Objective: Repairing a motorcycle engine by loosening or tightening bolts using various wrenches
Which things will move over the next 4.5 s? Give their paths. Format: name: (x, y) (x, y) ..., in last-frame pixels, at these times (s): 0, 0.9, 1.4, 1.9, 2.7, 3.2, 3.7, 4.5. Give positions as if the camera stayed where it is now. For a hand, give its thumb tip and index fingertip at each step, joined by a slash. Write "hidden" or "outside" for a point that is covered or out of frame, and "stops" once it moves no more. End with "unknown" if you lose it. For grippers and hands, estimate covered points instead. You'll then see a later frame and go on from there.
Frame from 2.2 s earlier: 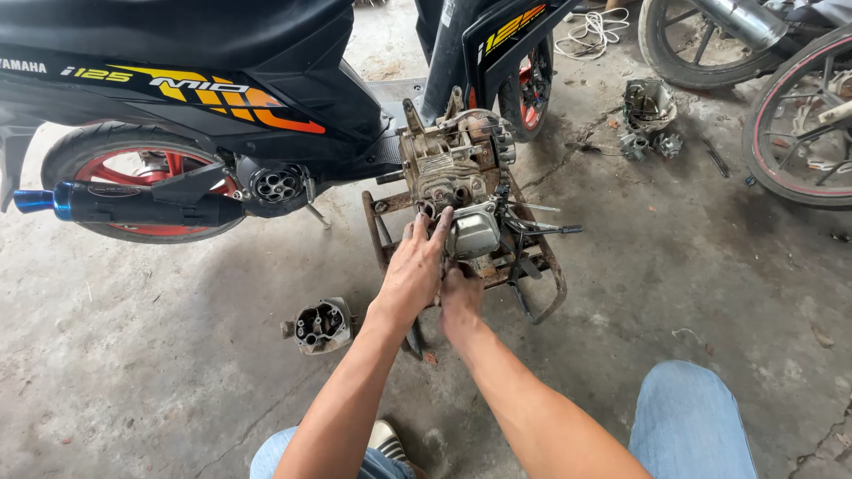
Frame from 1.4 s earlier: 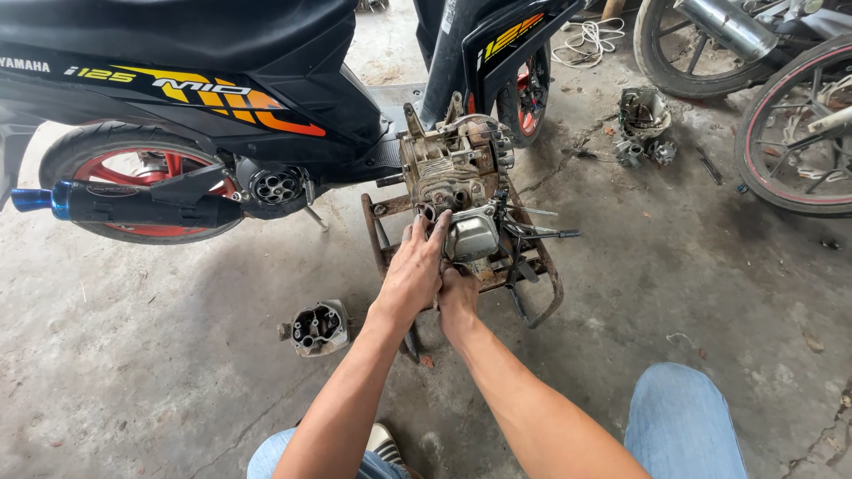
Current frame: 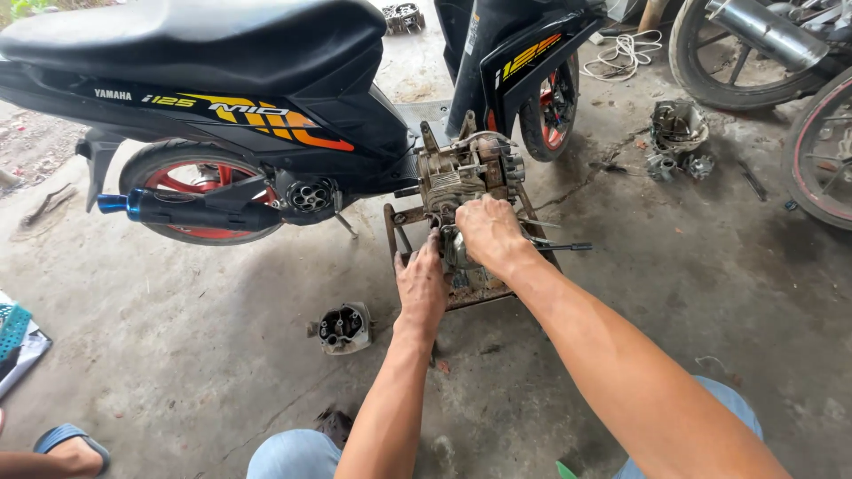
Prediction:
left hand: (449, 282)/(433, 230) (451, 278)/(463, 282) (451, 269)/(458, 276) (452, 269)/(457, 276) (465, 259)/(460, 232) (463, 254)/(464, 228) (483, 265)/(466, 224) (482, 266)/(470, 217)
right hand: (477, 237)/(473, 231) (475, 253)/(478, 233) (474, 259)/(480, 237) (475, 261)/(480, 235) (490, 231)/(483, 232) (505, 231)/(507, 217) (495, 228)/(510, 225) (507, 224)/(506, 214)

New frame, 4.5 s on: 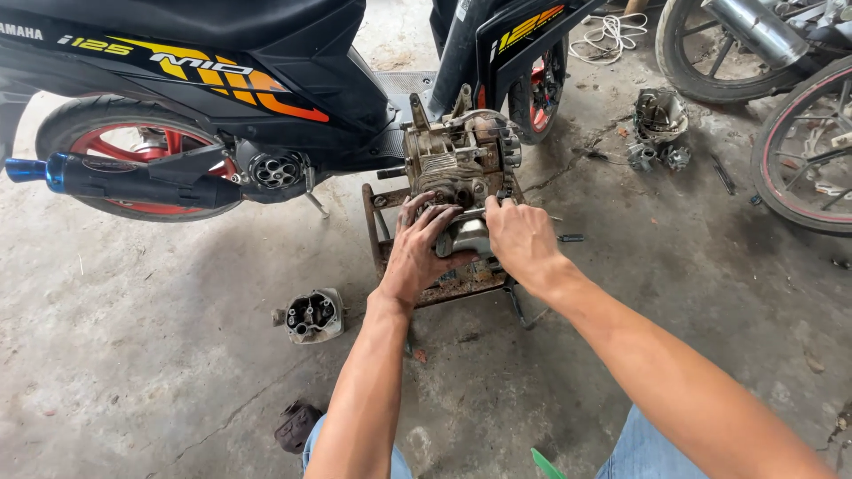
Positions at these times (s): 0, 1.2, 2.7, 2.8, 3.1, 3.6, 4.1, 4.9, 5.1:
left hand: (473, 260)/(461, 208) (476, 257)/(459, 209) (474, 247)/(431, 211) (465, 245)/(433, 217) (456, 254)/(431, 226) (459, 257)/(431, 227) (447, 257)/(430, 221) (455, 262)/(435, 227) (460, 259)/(433, 222)
right hand: (499, 216)/(498, 204) (482, 270)/(487, 279) (449, 215)/(454, 205) (442, 223)/(442, 213) (442, 223)/(442, 216) (438, 225)/(441, 221) (428, 219)/(435, 216) (429, 219)/(434, 218) (434, 227)/(436, 220)

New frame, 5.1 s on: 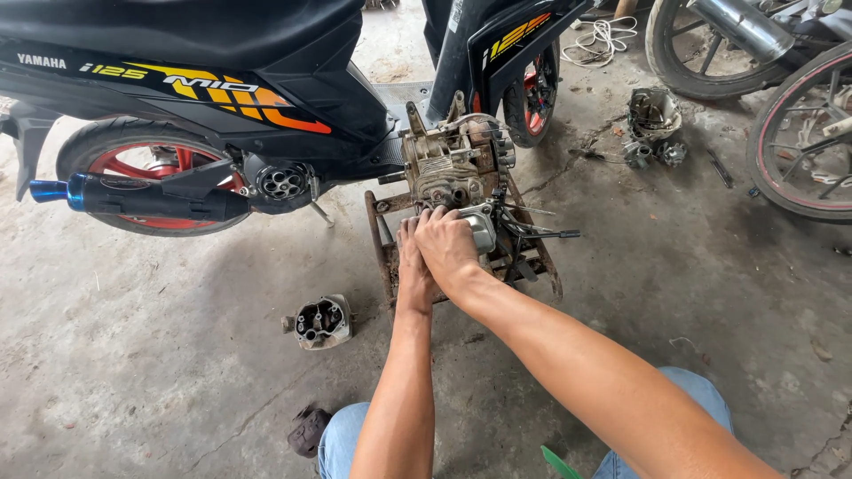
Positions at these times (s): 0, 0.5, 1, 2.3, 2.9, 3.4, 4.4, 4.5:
black T-handle socket wrench: (542, 236) (542, 236) (542, 236) (542, 236) (542, 236) (542, 236) (564, 236) (565, 237)
left hand: (461, 255)/(434, 220) (449, 242)/(452, 188) (472, 249)/(469, 219) (470, 252)/(464, 222) stops
right hand: (435, 224)/(437, 217) (498, 256)/(512, 251) (501, 264)/(506, 273) (443, 273)/(450, 276) (444, 270)/(439, 278) (512, 255)/(507, 275) (541, 239)/(537, 251) (538, 237)/(535, 254)

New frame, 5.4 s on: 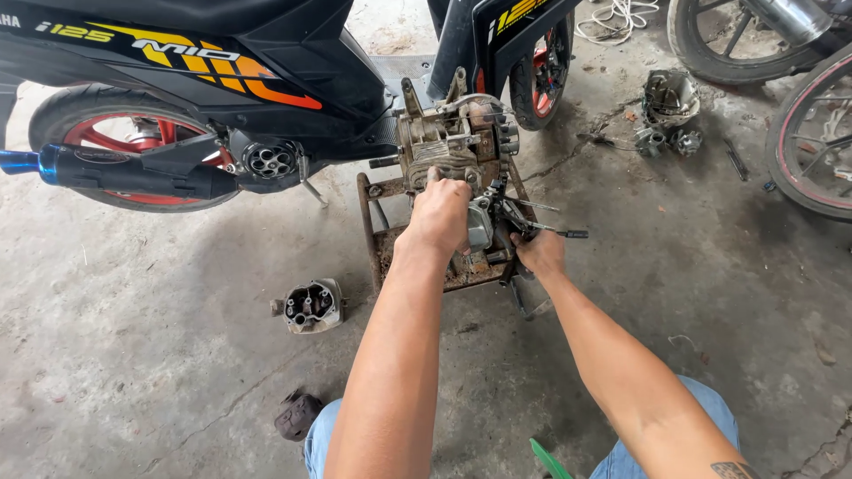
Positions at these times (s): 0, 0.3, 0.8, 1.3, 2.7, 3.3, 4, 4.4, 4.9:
long silver ring wrench: hidden hidden (538, 211) (587, 202) (541, 180) (513, 182) (530, 159) (545, 173) (546, 228)
black T-handle socket wrench: (543, 232) (566, 247) stops
left hand: (463, 254)/(458, 216) (462, 255)/(457, 217) (464, 255)/(459, 219) (466, 252)/(463, 213) (500, 219)/(480, 207) (480, 216)/(475, 214) (497, 248)/(474, 201) (497, 247)/(470, 210) (489, 247)/(473, 210)
right hand: (522, 234)/(528, 247) (527, 224)/(536, 225) (541, 204)/(536, 218) (625, 242)/(612, 247) (577, 149)/(587, 160) (537, 180)/(537, 160) (502, 195)/(511, 171) (509, 193)/(522, 181) (511, 220)/(517, 233)

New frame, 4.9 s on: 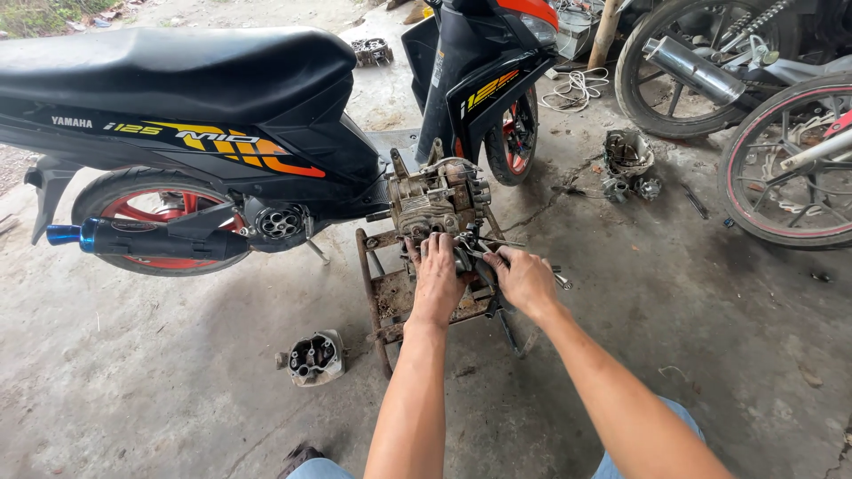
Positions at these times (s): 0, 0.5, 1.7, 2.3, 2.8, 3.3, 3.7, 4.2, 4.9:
long silver ring wrench: (516, 261) (487, 266) (514, 218) (510, 222) (516, 251) (515, 266) (500, 276) (486, 284) (486, 284)
left hand: (472, 281)/(455, 250) (464, 284)/(454, 242) (466, 252)/(454, 240) (461, 250)/(455, 229) stops
right hand: (486, 255)/(493, 267) (482, 267)/(484, 284) (485, 234)/(499, 228) (505, 224)/(534, 205) (511, 251)/(542, 248) (507, 261)/(538, 257) (501, 275)/(527, 278) (490, 284)/(502, 298) (498, 289)/(508, 312)

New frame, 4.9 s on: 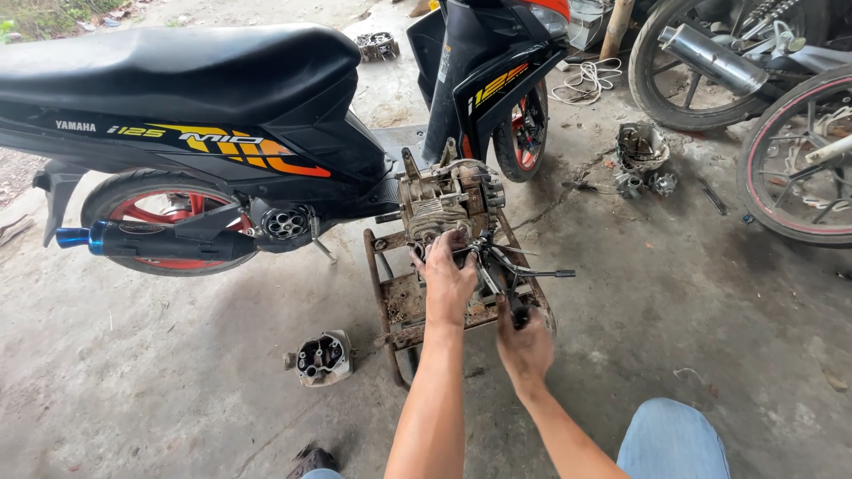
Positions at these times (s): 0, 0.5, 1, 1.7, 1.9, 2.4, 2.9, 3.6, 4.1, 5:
long silver ring wrench: (495, 289) (523, 254) (513, 221) (511, 225) (512, 224) (518, 223) (523, 231) (525, 255) (527, 268) (525, 260)
left hand: (471, 255)/(463, 232) (469, 251)/(464, 236) (474, 261)/(466, 249) stops
right hand: (507, 294)/(518, 318) (522, 245)/(564, 248) (513, 225)/(532, 187) (507, 231)/(530, 208) (504, 232)/(530, 211) (505, 235)/(530, 208) (504, 241)/(536, 224) (506, 257)/(537, 257) (510, 263)/(536, 269) (509, 261)/(541, 263)

